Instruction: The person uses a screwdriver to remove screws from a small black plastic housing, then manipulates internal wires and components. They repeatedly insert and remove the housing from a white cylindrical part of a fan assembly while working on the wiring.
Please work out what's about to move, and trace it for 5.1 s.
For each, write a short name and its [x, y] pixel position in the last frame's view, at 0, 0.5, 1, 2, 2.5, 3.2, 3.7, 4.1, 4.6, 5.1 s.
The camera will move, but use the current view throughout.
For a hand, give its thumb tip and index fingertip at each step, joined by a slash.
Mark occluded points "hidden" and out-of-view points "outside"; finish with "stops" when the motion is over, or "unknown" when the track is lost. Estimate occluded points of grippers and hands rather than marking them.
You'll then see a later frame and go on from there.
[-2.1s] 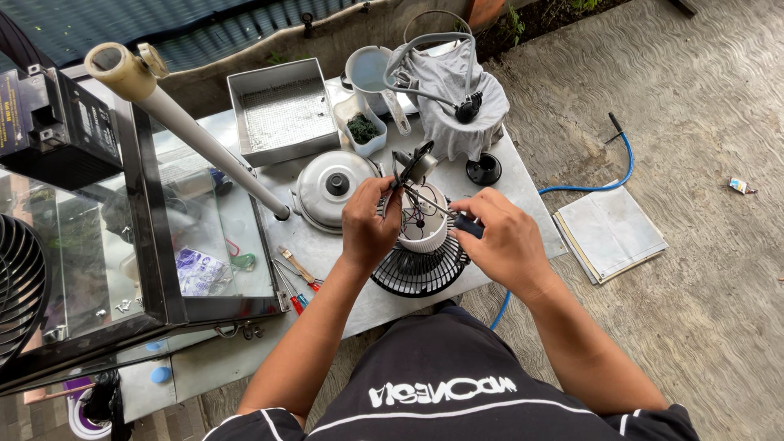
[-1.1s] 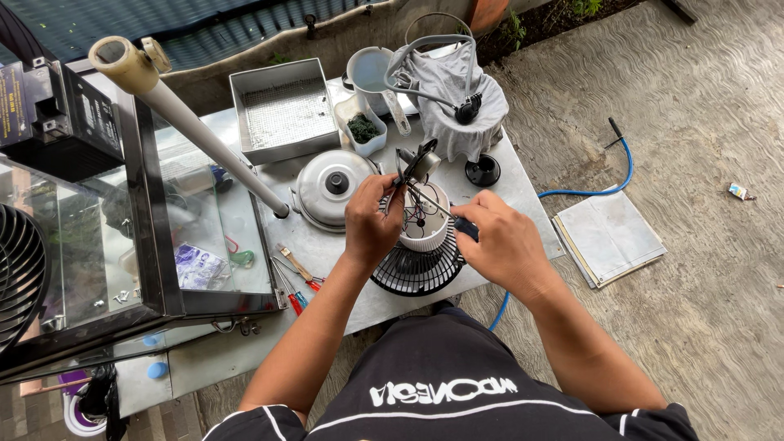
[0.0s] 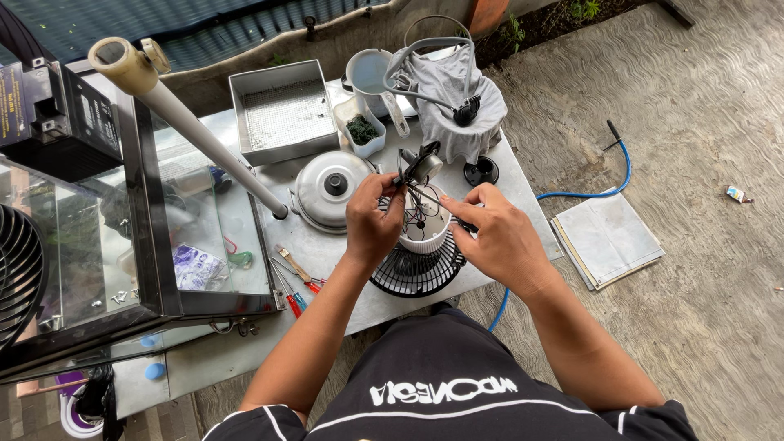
black-handled screwdriver: [448, 213] [449, 210] [451, 208] [454, 207] [461, 195] [460, 171] [447, 166] [430, 175] [397, 198] [352, 224]
black plastic housing with small silver motor: [418, 167] [417, 164] [409, 163] [391, 165] [373, 160] [356, 178] hidden hidden hidden hidden
fan assembly with white cylinder and black grille: [419, 240] [419, 240] [419, 240] [412, 238] [409, 235] [400, 231] [391, 230] [388, 236] [408, 250] [408, 250]
left hand: [402, 188]/[398, 177] [401, 186]/[398, 178] [395, 184]/[392, 176] [375, 180]/[378, 178] [353, 178]/[355, 176] [338, 190]/[353, 186] [304, 219]/[324, 202] [286, 230]/[310, 228] [352, 221]/[330, 206] [300, 260]/[295, 249]
right hand: [453, 229]/[441, 202] [460, 222]/[443, 198] [461, 224]/[448, 196] [461, 223]/[450, 198] [467, 211]/[457, 185] [467, 187]/[452, 163] [457, 176]/[438, 158] [440, 184]/[418, 170] [414, 203]/[388, 195] [366, 231]/[337, 224]

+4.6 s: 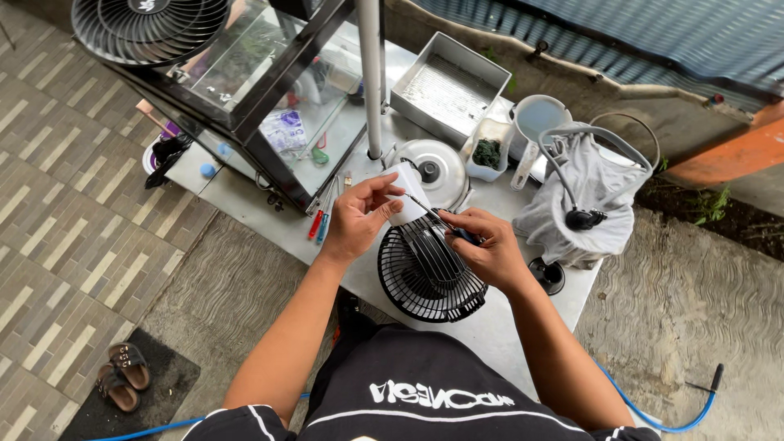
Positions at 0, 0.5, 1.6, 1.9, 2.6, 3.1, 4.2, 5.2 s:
black-handled screwdriver: [445, 223] [396, 206] [287, 126] [272, 126] [270, 132] [282, 110] [286, 123] [273, 128]
left hand: [398, 204]/[397, 180] [335, 188]/[339, 179] [171, 117]/[176, 102] [188, 123]/[193, 105] [162, 106]/[171, 95] [157, 119]/[168, 101] [157, 112]/[170, 103] [189, 139]/[209, 132]
right hand: [453, 239]/[441, 214] [400, 220]/[387, 195] [265, 140]/[266, 126] [252, 138]/[253, 124] [253, 141]/[251, 122] [261, 115]/[269, 114] [263, 139]/[256, 130] [253, 146]/[241, 119]

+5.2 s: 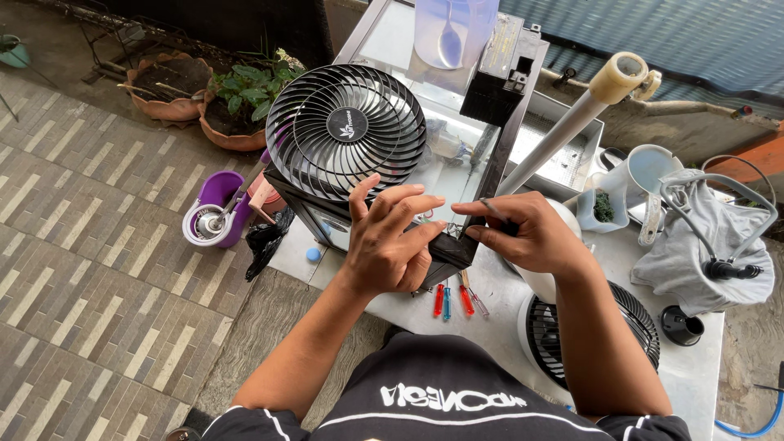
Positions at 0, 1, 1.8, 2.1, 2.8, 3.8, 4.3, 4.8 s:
black-handled screwdriver: [500, 216] [506, 215] [660, 276] [675, 292] [671, 295] [668, 287] [667, 284] [686, 312]
black plastic housing with small silver motor: hidden hidden hidden hidden [556, 237] [613, 265] [593, 239] [596, 249]
fan assembly with white cylinder and black grille: [588, 322] [588, 322] [588, 322] [561, 290] [580, 295] [579, 312] [579, 319] [584, 342]
left hand: [417, 239]/[436, 228] [384, 216]/[402, 203] [557, 282]/[569, 271] [517, 239]/[477, 220] [618, 295]/[560, 241] [591, 282]/[582, 267] [567, 232]/[575, 228] [581, 239]/[575, 242]
right hand: [472, 234]/[456, 207] [477, 226]/[468, 189] [623, 285]/[623, 280] [645, 298]/[640, 297] [647, 288]/[635, 287] [655, 305]/[637, 289] [659, 305]/[635, 293] [661, 329]/[644, 309]

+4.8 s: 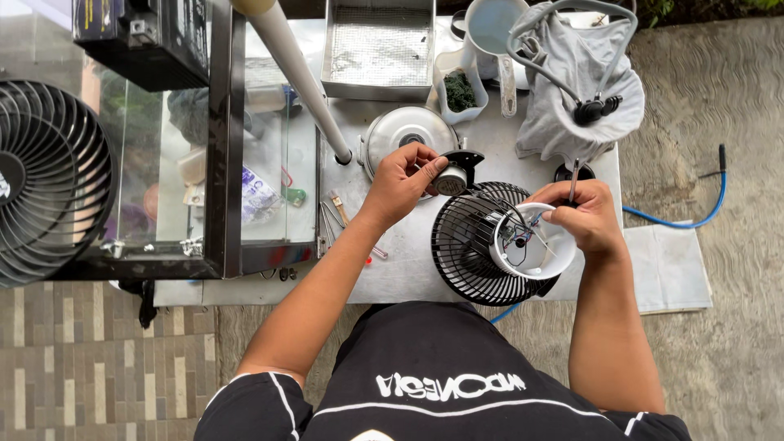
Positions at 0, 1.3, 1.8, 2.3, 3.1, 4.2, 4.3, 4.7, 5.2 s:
black-handled screwdriver: [572, 192] [523, 131] [398, 195] [277, 221] [225, 189] [250, 175] [269, 165] [403, 140] [455, 165]
black plastic housing with small silver motor: [453, 173] [467, 189] stops
fan assembly with white cylinder and black grille: [508, 243] [487, 228] [487, 228] [487, 228] [487, 228] [487, 228] [487, 228] [487, 228] [464, 222]
small black plastic knob: hidden [401, 179] [348, 235] [195, 295] [180, 249] [184, 257] [184, 257] hidden hidden
left hand: [442, 161]/[441, 166] [402, 188]/[402, 174] [363, 229]/[353, 218] [228, 278]/[208, 271] [136, 280]/[125, 274] [170, 277]/[165, 257] [173, 283]/[172, 268] [344, 247]/[347, 237] [382, 192]/[409, 196]
right hand: [553, 219]/[534, 205] [496, 164]/[493, 148] [376, 217]/[353, 208] [253, 257]/[235, 249] [221, 223]/[220, 215] [247, 209]/[237, 204] [262, 195]/[249, 193] [390, 172]/[383, 167] [457, 188]/[450, 173]

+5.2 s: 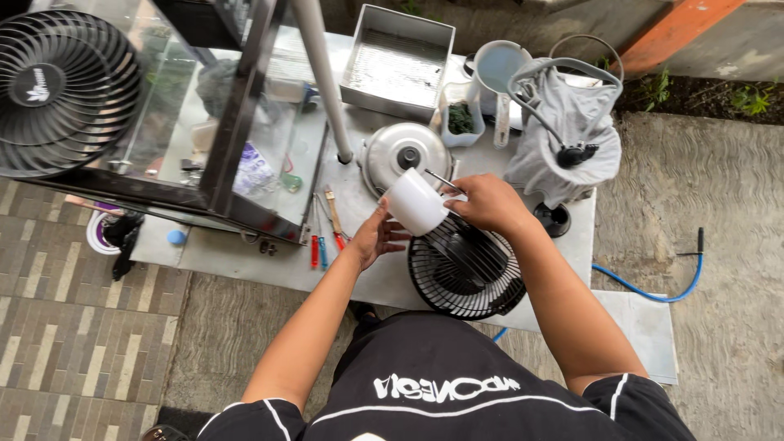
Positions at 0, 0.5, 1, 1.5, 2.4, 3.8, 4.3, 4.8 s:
black-handled screwdriver: [451, 185] [509, 179] [536, 201] [511, 190] [542, 196] [559, 221] [582, 194] [548, 187]
black plastic housing with small silver motor: [446, 179] [446, 179] [446, 179] [514, 195] [516, 195] [493, 220] [502, 211] [499, 222]
fan assembly with white cylinder and black grille: [453, 249] [458, 239] [482, 253] [485, 257] [487, 259] [487, 259] [489, 259] [501, 257]
left hand: [382, 200]/[406, 213] [449, 217]/[421, 186] [493, 234]/[491, 219] [481, 224]/[492, 226] [464, 185]/[466, 192] [464, 218]/[453, 194] [467, 210]/[451, 188] [449, 223]/[445, 209]
right hand: [449, 206]/[446, 192] [493, 186]/[485, 179] [518, 203]/[499, 205] [494, 213]/[474, 197] [522, 211]/[507, 209] [553, 245]/[549, 208] [569, 211]/[567, 165] [561, 204]/[527, 169]

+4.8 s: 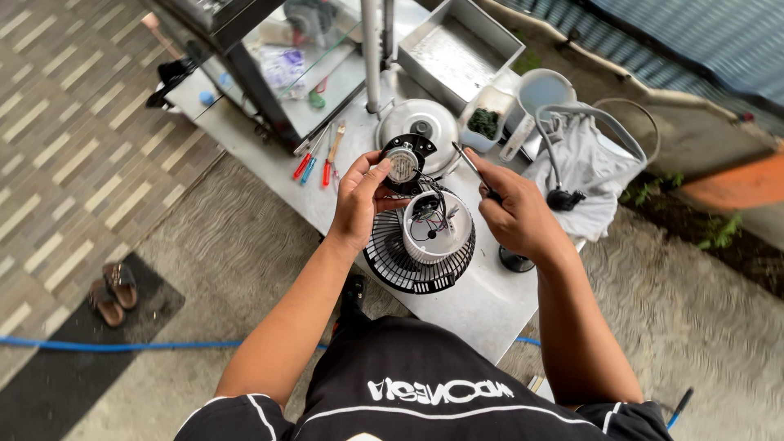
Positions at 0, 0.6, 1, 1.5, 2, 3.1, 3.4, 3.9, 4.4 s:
black-handled screwdriver: [480, 178] [445, 186] [434, 184] [464, 193] [460, 203] [417, 192] [416, 204] [399, 175] [402, 176]
black plastic housing with small silver motor: [404, 162] [376, 188] [379, 192] [387, 178] [400, 174] [376, 153] [375, 153] [372, 148] [369, 147]
fan assembly with white cylinder and black grille: [426, 236] [426, 232] [426, 232] [426, 232] [426, 232] [422, 224] [425, 224] [423, 220] [413, 215]
left hand: [385, 165]/[393, 157] [385, 204]/[370, 185] [389, 212]/[373, 189] [406, 197]/[383, 171] [416, 189]/[393, 165] [384, 167]/[374, 140] [381, 164]/[373, 138] [378, 162]/[367, 134] [376, 161]/[364, 135]
right hand: [486, 201]/[469, 151] [448, 200]/[436, 173] [441, 203]/[432, 173] [472, 217]/[460, 174] [476, 230]/[453, 191] [426, 223]/[419, 181] [415, 218]/[411, 184] [409, 211]/[406, 177] [419, 202]/[405, 182]

